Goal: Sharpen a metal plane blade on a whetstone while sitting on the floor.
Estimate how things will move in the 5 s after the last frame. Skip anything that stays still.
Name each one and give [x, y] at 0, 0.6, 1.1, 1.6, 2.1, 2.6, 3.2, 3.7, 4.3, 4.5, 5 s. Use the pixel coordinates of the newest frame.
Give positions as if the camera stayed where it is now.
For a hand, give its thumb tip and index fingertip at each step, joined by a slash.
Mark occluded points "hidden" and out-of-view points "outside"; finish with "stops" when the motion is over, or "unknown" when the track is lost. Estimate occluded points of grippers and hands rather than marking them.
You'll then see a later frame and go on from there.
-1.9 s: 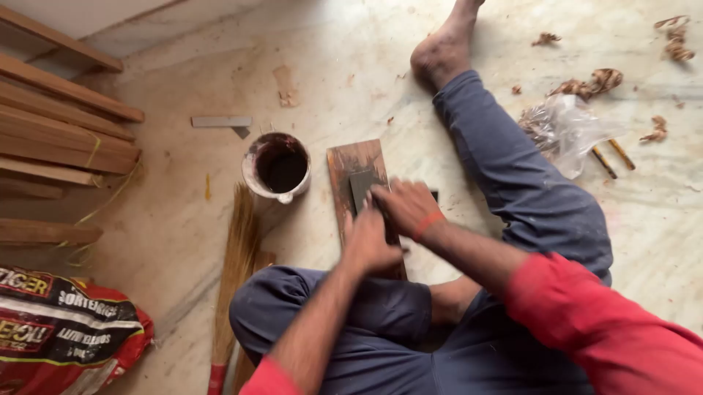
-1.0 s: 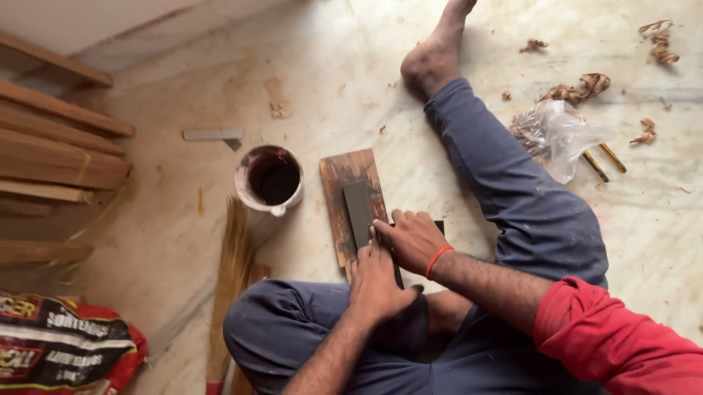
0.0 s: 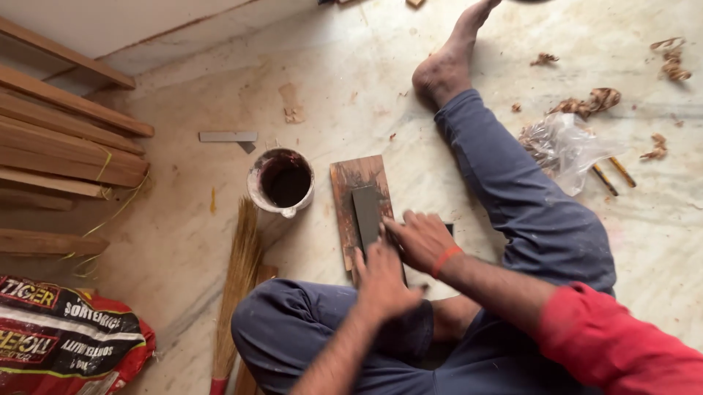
slotted metal plane blade: [410, 234] [418, 229] [434, 213] [427, 220] [411, 229] [415, 223] [414, 243] [411, 238] stops
left hand: [424, 283]/[387, 227] [430, 279]/[396, 227] [363, 242]/[345, 220] [365, 233]/[355, 220] [395, 233]/[386, 211] [374, 216]/[373, 205] [400, 238]/[388, 213] [394, 234]/[382, 211] [381, 223]/[374, 204] [384, 227]/[374, 203] [387, 230]/[380, 213]
right hand: [397, 238]/[392, 222] [402, 236]/[395, 221] [416, 226]/[423, 197] [410, 237]/[419, 196] [399, 247]/[401, 208] [406, 241]/[406, 209] [429, 222]/[404, 251] [427, 225]/[403, 251] [424, 221]/[400, 245] [432, 215]/[402, 239] [432, 222]/[406, 248]

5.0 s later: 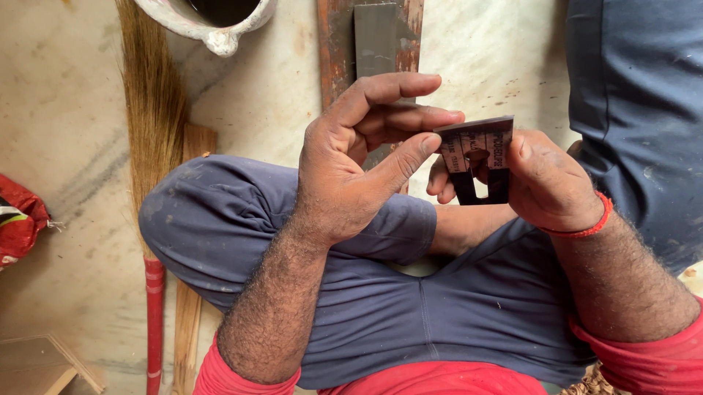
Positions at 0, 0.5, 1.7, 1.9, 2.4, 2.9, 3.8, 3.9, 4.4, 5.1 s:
slotted metal plane blade: [479, 161] [449, 107] outside [435, 88] [428, 94] [424, 100] [419, 49] [428, 118] [443, 110] outside
left hand: [430, 141]/[423, 99] [373, 77]/[366, 45] [446, 70]/outside [447, 175]/[397, 85] [433, 174]/[383, 83] [439, 173]/[396, 91] [435, 141]/[379, 48] [445, 187]/[383, 101] [452, 178]/[395, 94] [455, 93]/outside
right hand: [525, 139]/[443, 157] [436, 120]/[448, 78] outside [420, 84]/[392, 57] [418, 81]/[407, 54] [400, 85]/[374, 59] [394, 55]/[370, 28] [403, 99]/[373, 76] [418, 99]/[386, 72] outside

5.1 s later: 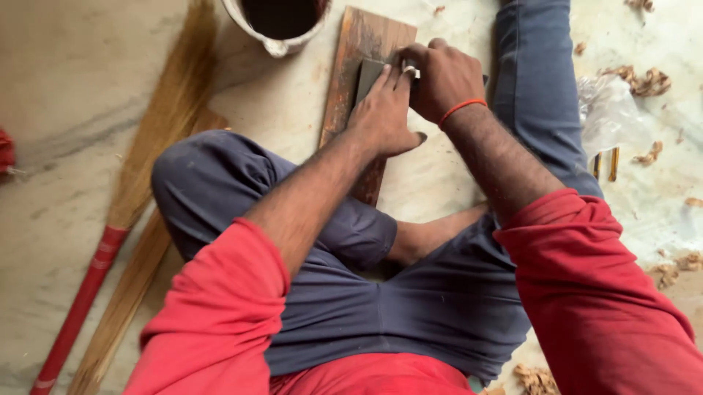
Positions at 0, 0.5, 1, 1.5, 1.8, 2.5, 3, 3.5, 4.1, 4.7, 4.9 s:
slotted metal plane blade: [426, 76] [423, 77] [430, 76] [427, 76] [414, 129] [416, 72] [412, 69] [408, 70] [409, 135] [410, 139] [417, 78]
left hand: [423, 142]/[403, 72] [428, 142]/[400, 73] [427, 143]/[404, 75] [421, 141]/[402, 74] [418, 199]/[391, 123] [412, 133]/[392, 66] [401, 137]/[383, 65] [395, 137]/[379, 72] [403, 206]/[382, 130] [416, 206]/[386, 133] [410, 131]/[393, 86]
right hand: [411, 76]/[399, 60] [408, 82]/[402, 62] [410, 81]/[408, 63] [410, 80]/[403, 63] [405, 134]/[388, 115] [400, 72]/[397, 55] [393, 73]/[390, 53] [389, 72]/[384, 55] [391, 137]/[384, 118] [395, 145]/[384, 125] [394, 87]/[394, 64]

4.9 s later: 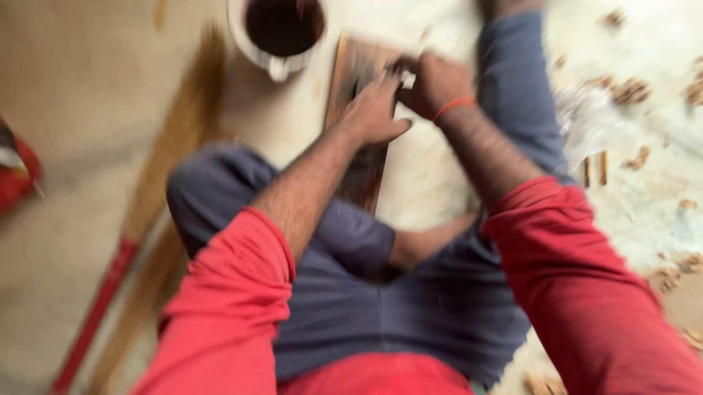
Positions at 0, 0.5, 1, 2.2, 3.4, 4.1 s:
slotted metal plane blade: [418, 80] [396, 139] [399, 145] [418, 150] [418, 136] [407, 141]
left hand: [413, 131]/[396, 89] [283, 11]/outside [306, 3]/outside [409, 106]/[412, 79] [400, 101]/[409, 57] [381, 124]/[383, 116]
right hand: [397, 90]/[396, 68] [380, 164]/[396, 113] [402, 135]/[392, 122] [410, 134]/[396, 138] [429, 126]/[399, 134] [389, 153]/[389, 116]

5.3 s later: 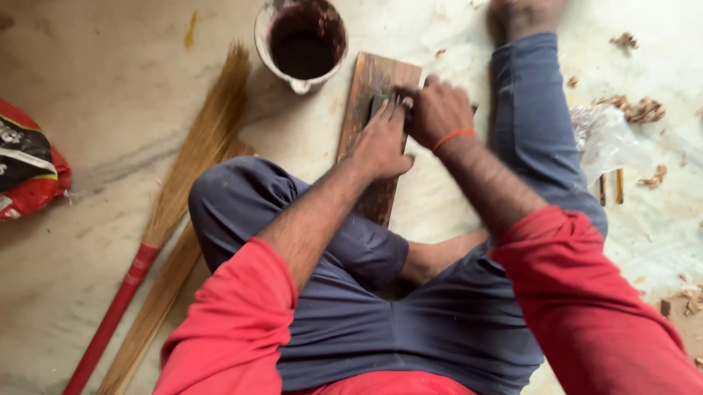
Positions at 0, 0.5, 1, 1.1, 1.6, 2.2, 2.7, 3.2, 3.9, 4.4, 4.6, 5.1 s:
slotted metal plane blade: [420, 105] [412, 122] [410, 115] [405, 149] [405, 144] [412, 170] [410, 171] [404, 164] [418, 109] [422, 106] [412, 168] [420, 162]
left hand: [411, 162]/[396, 106] [405, 169]/[392, 123] [401, 166]/[389, 122] [400, 201]/[381, 147] [399, 197]/[382, 145] [409, 221]/[390, 159] [402, 221]/[383, 158] [397, 215]/[379, 150] [404, 159]/[394, 117] [407, 155]/[396, 100] [410, 220]/[389, 146] [417, 226]/[394, 148]
right hand: [405, 106]/[395, 89] [399, 122]/[392, 107] [399, 120]/[391, 100] [388, 147]/[384, 130] [389, 146]/[384, 126] [397, 180]/[389, 148] [396, 170]/[386, 140] [391, 169]/[379, 140] [400, 113]/[397, 93] [406, 105]/[402, 87] [399, 168]/[386, 140] [400, 170]/[391, 139]

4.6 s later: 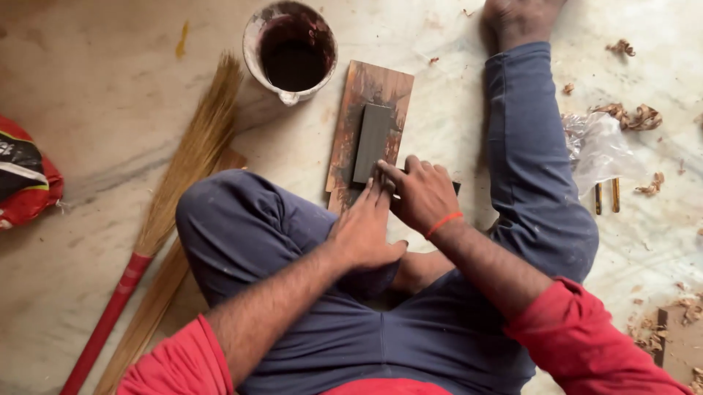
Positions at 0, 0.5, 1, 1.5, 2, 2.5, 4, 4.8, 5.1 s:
slotted metal plane blade: [408, 184] [415, 178] [449, 128] [464, 118] [451, 136] [457, 142] [455, 147] [447, 152] [437, 155]
dark grey rectangular whetstone: [372, 144] [372, 144] [372, 144] [397, 122] [374, 126] [388, 146] [406, 144] [420, 155] [420, 155]
left hand: [406, 235]/[385, 163] [413, 240]/[389, 164] [408, 146]/[406, 104] [404, 150]/[393, 117] [366, 143]/[355, 125] [374, 154]/[363, 134] [396, 175]/[388, 138] [312, 85]/[308, 73] [304, 65]/[317, 58]
right hand: [395, 184]/[382, 158] [396, 186]/[387, 156] [434, 135]/[449, 110] [452, 128]/[462, 102] [438, 147]/[449, 121] [445, 150]/[453, 125] [442, 157]/[449, 131] [435, 163]/[444, 134] [430, 167]/[436, 140]

